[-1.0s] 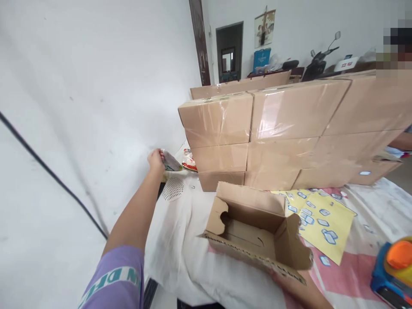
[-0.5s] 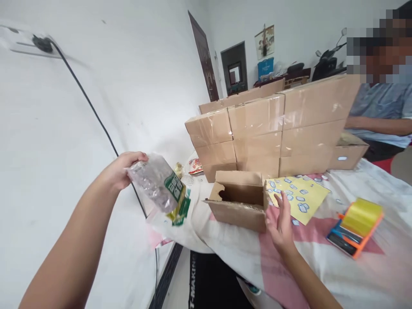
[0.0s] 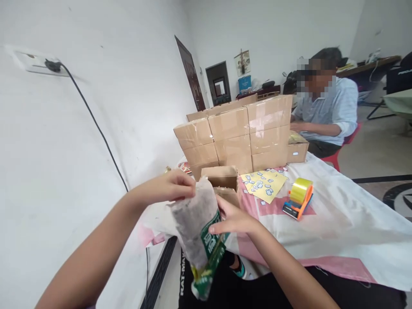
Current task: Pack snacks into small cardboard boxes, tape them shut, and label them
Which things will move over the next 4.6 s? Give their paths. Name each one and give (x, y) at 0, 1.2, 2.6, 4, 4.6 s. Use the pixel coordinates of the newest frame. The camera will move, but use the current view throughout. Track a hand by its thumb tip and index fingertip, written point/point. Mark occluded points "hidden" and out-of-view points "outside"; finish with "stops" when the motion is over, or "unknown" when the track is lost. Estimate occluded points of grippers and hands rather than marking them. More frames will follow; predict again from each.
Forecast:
clear and green snack bag: (200, 233) (226, 183) (219, 186) hidden hidden
right hand: (211, 232)/(202, 192) (227, 192)/(230, 180) (245, 190)/(236, 183) (258, 178)/(257, 171) (282, 189)/(306, 182)

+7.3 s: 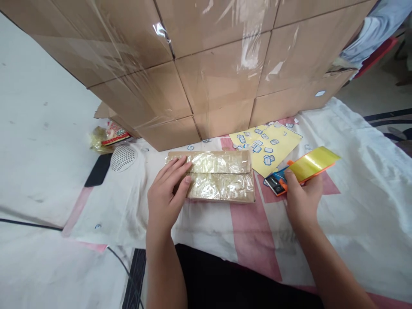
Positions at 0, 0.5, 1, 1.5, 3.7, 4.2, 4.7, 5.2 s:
small cardboard box with yellowish tape: (211, 177) (203, 175) (204, 181) (206, 189) stops
orange and blue tape dispenser with yellow roll: (301, 170) (309, 188) (372, 218) (390, 223) outside (347, 188) (317, 177) (317, 177)
strip of clear tape: hidden hidden hidden hidden hidden (182, 228) (173, 238) (229, 251)
right hand: (286, 169)/(290, 164) (321, 177)/(312, 172) outside/(380, 201) outside/(389, 238) unknown

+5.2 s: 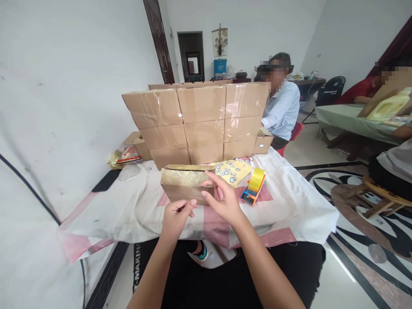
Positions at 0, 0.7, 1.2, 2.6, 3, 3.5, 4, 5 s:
small cardboard box with yellowish tape: (188, 185) (188, 185) (188, 185) (183, 177) (186, 178) (187, 178) (191, 180) (192, 182)
strip of clear tape: (195, 203) (209, 201) (206, 196) (193, 156) (196, 177) (196, 176) hidden hidden
left hand: (194, 199)/(196, 208) (207, 201)/(206, 214) (200, 202)/(201, 204) (173, 171)/(181, 172) (173, 171)/(181, 172) (175, 172)/(181, 175) (181, 172)/(184, 169) (180, 173)/(184, 174)
right hand: (204, 193)/(204, 174) (210, 191)/(208, 187) (218, 190)/(214, 186) (196, 161)/(196, 154) (197, 167)/(197, 161) (199, 169)/(198, 158) (201, 167)/(202, 165) (203, 165)/(200, 165)

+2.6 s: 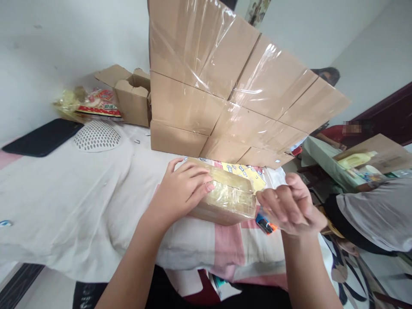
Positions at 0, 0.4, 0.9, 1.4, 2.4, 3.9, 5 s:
small cardboard box with yellowish tape: (218, 193) (218, 193) (216, 191) (216, 193) (216, 197) (214, 191) (225, 213)
strip of clear tape: (272, 180) (234, 197) (228, 192) hidden hidden hidden hidden
left hand: (209, 181)/(213, 182) (208, 181)/(212, 182) (208, 182)/(210, 186) (212, 181)/(214, 174) (206, 180)/(208, 181) (207, 172)/(204, 173) (223, 197)/(216, 209)
right hand: (291, 201)/(279, 180) (239, 182)/(240, 172) (235, 182)/(237, 165) (235, 179)/(233, 174) (242, 178)/(236, 175) (219, 197)/(218, 179) (222, 197)/(219, 204)

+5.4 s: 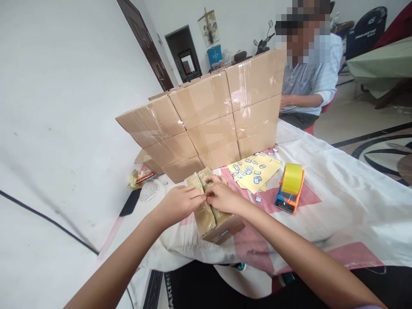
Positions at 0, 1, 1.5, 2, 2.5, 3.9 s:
small cardboard box with yellowish tape: (214, 208) (210, 218) (207, 229) (212, 232) (206, 236) (199, 264)
left hand: (200, 201)/(202, 200) (203, 205)/(192, 223) (202, 219)/(191, 237) (199, 217)/(193, 235) (200, 226)/(192, 242) (205, 275)/(196, 280)
right hand: (207, 198)/(203, 201) (207, 207)/(207, 213) (202, 221)/(203, 226) (201, 222)/(205, 229) (201, 232)/(208, 241) (200, 261)/(213, 267)

